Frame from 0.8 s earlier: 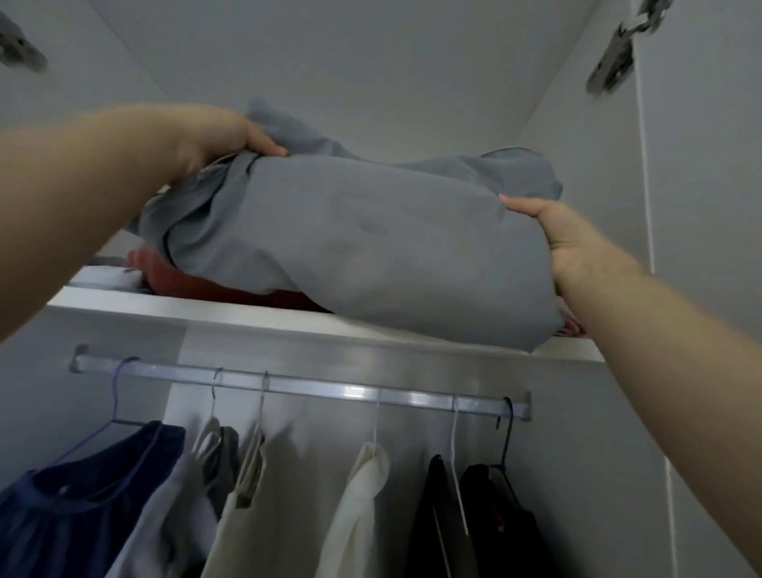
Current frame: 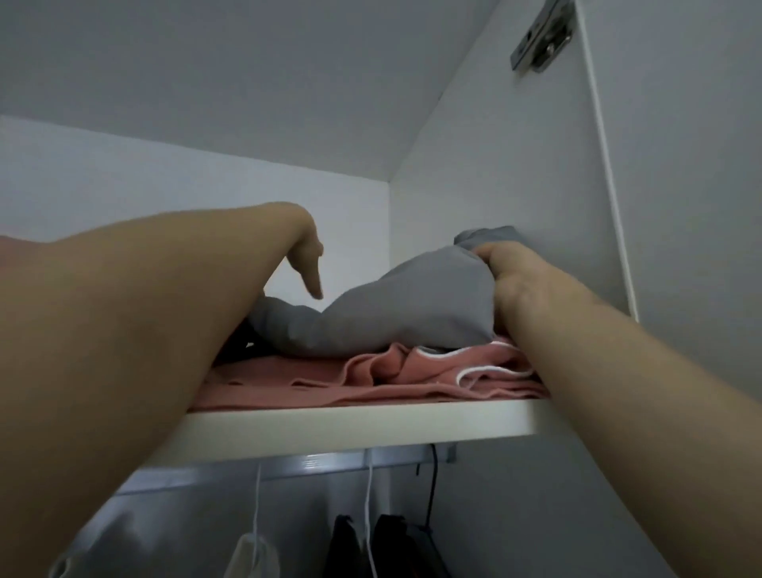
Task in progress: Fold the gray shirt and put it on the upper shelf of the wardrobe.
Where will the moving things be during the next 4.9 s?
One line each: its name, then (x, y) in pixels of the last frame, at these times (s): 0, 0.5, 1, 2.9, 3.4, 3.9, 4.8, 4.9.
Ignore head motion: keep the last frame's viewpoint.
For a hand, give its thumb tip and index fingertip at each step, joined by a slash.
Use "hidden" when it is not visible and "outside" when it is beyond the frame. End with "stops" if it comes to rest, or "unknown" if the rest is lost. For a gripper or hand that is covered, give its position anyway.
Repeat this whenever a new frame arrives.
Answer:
folded gray shirt: (399, 304) (394, 304) (398, 293) (407, 283) (390, 330) (373, 340) (356, 327) (356, 327)
left hand: (328, 288)/(311, 248) (310, 349)/(359, 321) (268, 326)/(271, 346) (266, 356)/(323, 327) (374, 313)/(351, 345) (323, 351)/(305, 355) unknown
right hand: (461, 260)/(450, 263) (458, 272)/(450, 274) (434, 283)/(430, 278) (494, 278)/(486, 289) (466, 304)/(487, 334) (420, 314)/(425, 338) unknown

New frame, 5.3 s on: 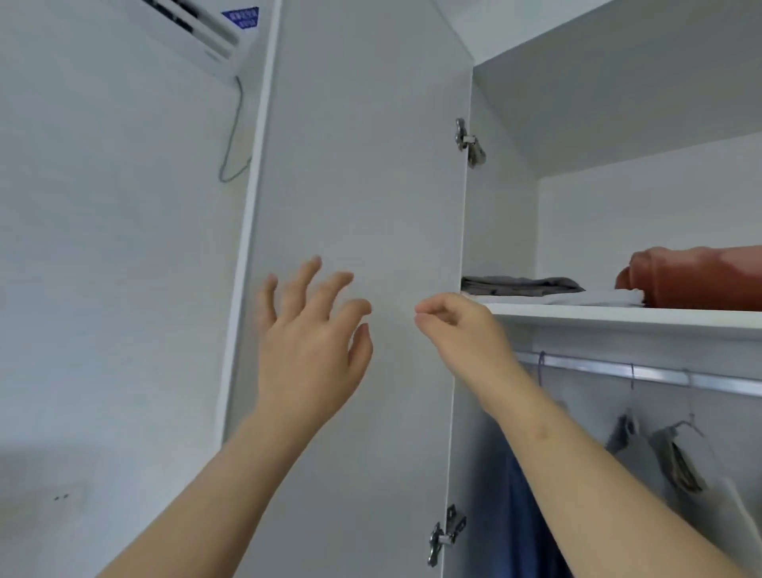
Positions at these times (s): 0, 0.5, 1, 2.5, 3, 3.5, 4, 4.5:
white wardrobe door with black knob: (351, 274) (374, 295) (575, 329) (601, 352) stops
left hand: (358, 321)/(358, 313) (287, 339)/(264, 294) outside/(689, 339) unknown
right hand: (417, 308)/(412, 313) (423, 338)/(419, 339) (760, 390)/(747, 388) unknown

